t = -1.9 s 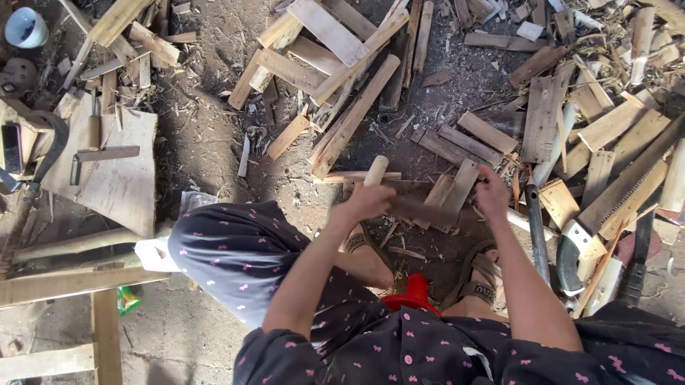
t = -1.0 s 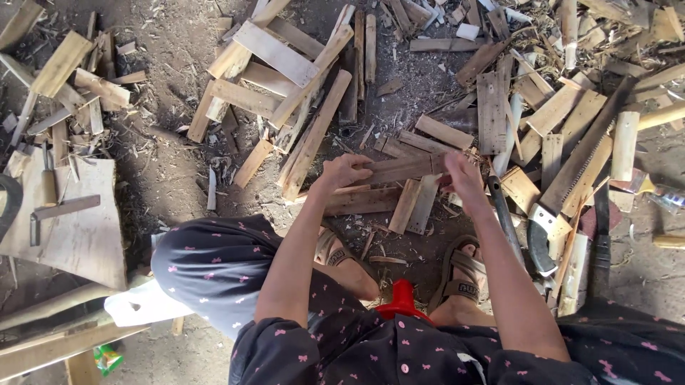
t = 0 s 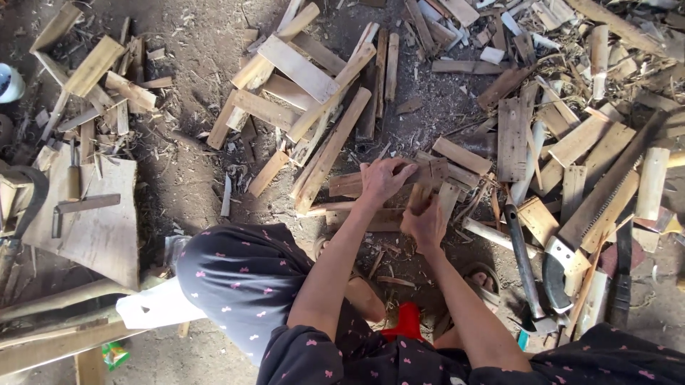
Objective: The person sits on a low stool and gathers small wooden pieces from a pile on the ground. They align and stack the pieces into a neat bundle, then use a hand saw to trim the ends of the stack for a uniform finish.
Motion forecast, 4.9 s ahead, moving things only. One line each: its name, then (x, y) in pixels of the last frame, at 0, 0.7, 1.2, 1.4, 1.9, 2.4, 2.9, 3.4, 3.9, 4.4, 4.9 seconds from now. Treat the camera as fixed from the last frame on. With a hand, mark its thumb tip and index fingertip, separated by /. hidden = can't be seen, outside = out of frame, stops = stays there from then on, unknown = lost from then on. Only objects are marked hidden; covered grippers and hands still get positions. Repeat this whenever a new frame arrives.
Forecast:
wide grey plank with nail holes: (512, 139) (512, 139) (512, 139) (512, 139) (512, 139) (512, 139) (512, 139) (500, 132) (434, 108) (376, 165) (378, 167)
left hand: (417, 164)/(409, 165) (417, 165)/(415, 166) (419, 168)/(417, 170) (421, 172)/(417, 173) (420, 174)/(414, 173) (421, 175)/(415, 175) (420, 175)/(415, 176) (422, 180)/(410, 177) (412, 187)/(406, 171) (402, 195)/(401, 178) (396, 199)/(402, 178)
right hand: (409, 209)/(428, 198) (407, 196)/(417, 176) (418, 189)/(427, 180) (415, 189)/(430, 179) (413, 188)/(421, 192) (415, 190)/(423, 203) (510, 173)/(529, 170) (489, 178)/(514, 171) (473, 138)/(472, 127) (420, 150)/(415, 145) (417, 152)/(413, 147)

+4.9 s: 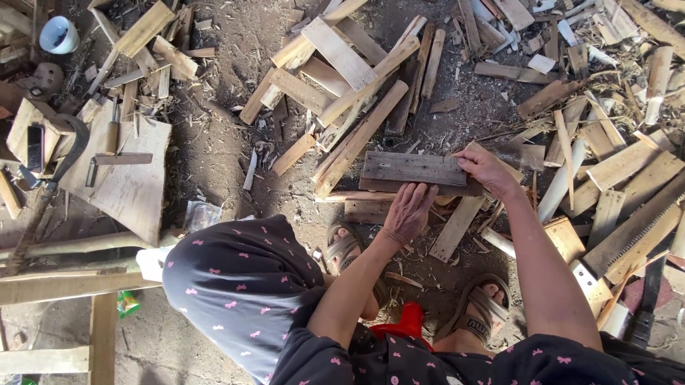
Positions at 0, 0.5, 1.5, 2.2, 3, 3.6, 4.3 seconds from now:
wide grey plank with nail holes: (414, 169) (415, 169) (523, 149) stops
narrow grey plank with nail holes: (652, 181) (652, 181) (652, 181) (668, 172) (547, 120) (414, 173) (418, 173)
right hand: (457, 159)/(453, 153) (459, 162)/(453, 156) (593, 218)/(596, 215) (643, 205)/(644, 200) (536, 127)/(542, 102) (416, 168)/(408, 159) (467, 150)/(465, 136)

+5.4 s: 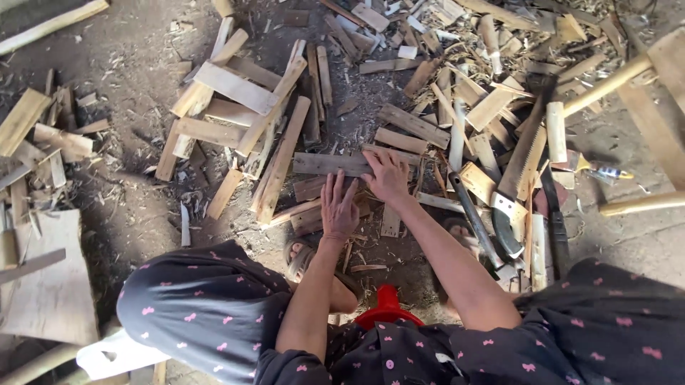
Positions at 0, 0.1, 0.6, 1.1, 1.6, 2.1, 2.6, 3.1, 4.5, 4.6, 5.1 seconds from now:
hand saw with curved black handle: (517, 166) (517, 166) (517, 168) (550, 162) (536, 169) (536, 169) (536, 169) (536, 169) (536, 169) (536, 169) (524, 159)
short tan plank with nail holes: (478, 183) (478, 183) (478, 183) (478, 183) (495, 171) (418, 122) (414, 130) (410, 127) (403, 130) stops
right hand: (362, 173)/(363, 152) (368, 171)/(371, 149) (490, 208)/(531, 195) (571, 227)/(585, 201) (492, 204)/(515, 194) (431, 147)/(438, 122) (434, 154)/(438, 127) (436, 150)/(429, 124) (426, 143)/(427, 136) (455, 143)/(453, 138) (554, 179)/(553, 192)

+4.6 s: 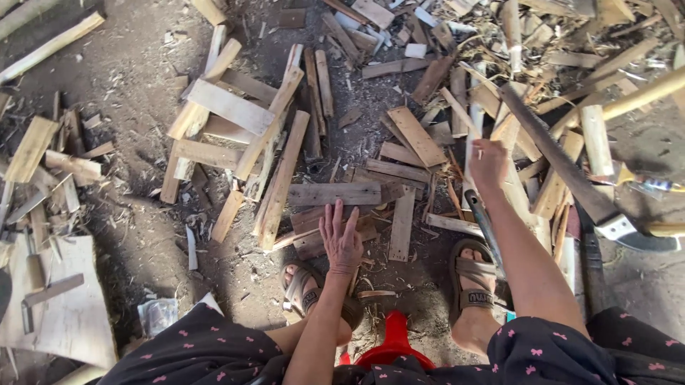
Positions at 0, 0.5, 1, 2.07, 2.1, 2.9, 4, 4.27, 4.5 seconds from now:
hand saw with curved black handle: (572, 178) (561, 163) (603, 170) stops
bundle of short wooden planks: hidden (555, 176) (558, 159) (513, 126) (513, 127) (422, 125) (367, 120) (334, 122) (321, 135)
left hand: (350, 230)/(358, 207) (350, 232)/(356, 210) (350, 229)/(357, 209) (355, 235)/(357, 211) (356, 235)/(357, 212) (357, 233)/(360, 211) (363, 236)/(363, 215) (360, 233)/(362, 215) (365, 231)/(363, 213)
right hand: (475, 150)/(473, 143) (598, 189)/(595, 203) (563, 166)/(561, 166) (500, 138)/(516, 138) (500, 138)/(517, 138) (395, 148)/(425, 111) (367, 108)/(367, 117) (322, 124)/(331, 122) (313, 144)/(315, 146)

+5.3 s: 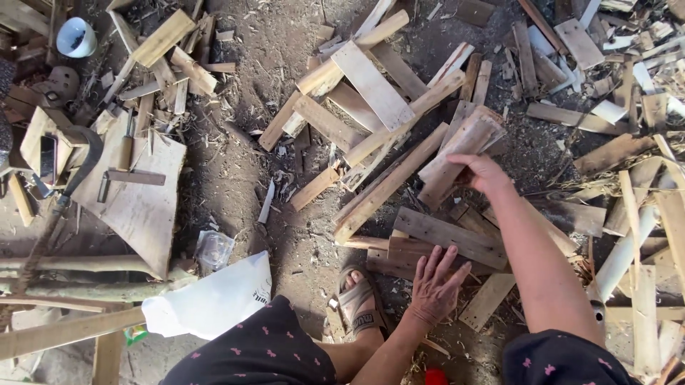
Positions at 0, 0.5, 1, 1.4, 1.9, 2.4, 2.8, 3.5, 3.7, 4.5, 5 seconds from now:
brown slat with round wooden legs: (451, 257) (451, 257) (451, 257) (461, 250) (472, 246) (427, 289) (433, 253) (454, 221) stops
narrow grey plank with nail holes: (451, 237) (453, 240) (455, 238) (462, 236) (492, 256) stops
bundle of short wooden planks: (461, 155) (530, 163) (534, 173) (682, 210) (653, 290) (474, 316) (483, 272) (541, 295) (504, 294) (461, 303) (461, 300)
dark brown flat plank: (392, 264) (392, 264) (392, 264) (392, 264) (392, 264) (392, 264) (392, 264) (422, 284) (446, 280) hidden hidden
left hand: (457, 279)/(467, 264) (456, 282)/(473, 266) (459, 279)/(473, 264) (463, 274)/(474, 256) (458, 264)/(482, 251) (399, 288)/(411, 283) (417, 265)/(418, 247) (453, 293)/(458, 280) (462, 270)/(463, 259) (415, 263)/(452, 264) (427, 266)/(456, 265)
right hand: (451, 159)/(452, 156) (508, 169)/(527, 152) (511, 172)/(535, 162) (671, 207)/(672, 189) (648, 297)/(649, 277) (460, 340)/(470, 301) (466, 295)/(473, 261) (549, 312)/(552, 279) (504, 312)/(509, 281) (440, 335)/(480, 277) (449, 327)/(476, 280)

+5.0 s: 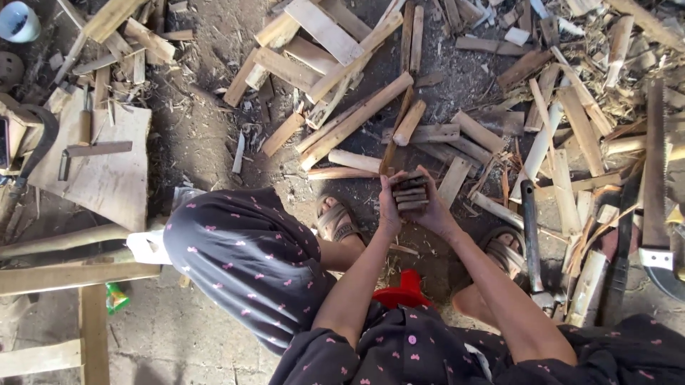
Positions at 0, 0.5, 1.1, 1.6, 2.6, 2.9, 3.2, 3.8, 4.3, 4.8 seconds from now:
bundle of short wooden planks: (410, 192) (408, 192) (411, 201) (409, 206) (417, 179) (409, 188) (413, 197) (412, 202) (400, 196) (405, 201)
left hand: (379, 172)/(402, 170) (382, 172)/(402, 166) (386, 176)/(406, 177) (381, 187)/(399, 187) (428, 205)/(406, 163) (422, 212)/(398, 171) (421, 217)/(400, 181) (420, 221)/(398, 179) (420, 208)/(401, 181) (417, 212)/(405, 184)
right hand: (404, 217)/(417, 168) (398, 211)/(418, 165) (397, 226)/(405, 180) (421, 222)/(413, 177) (403, 214)/(420, 182) (398, 211)/(410, 181) (404, 215)/(417, 179) (406, 217)/(415, 179) (425, 207)/(446, 174) (443, 197)/(452, 192)

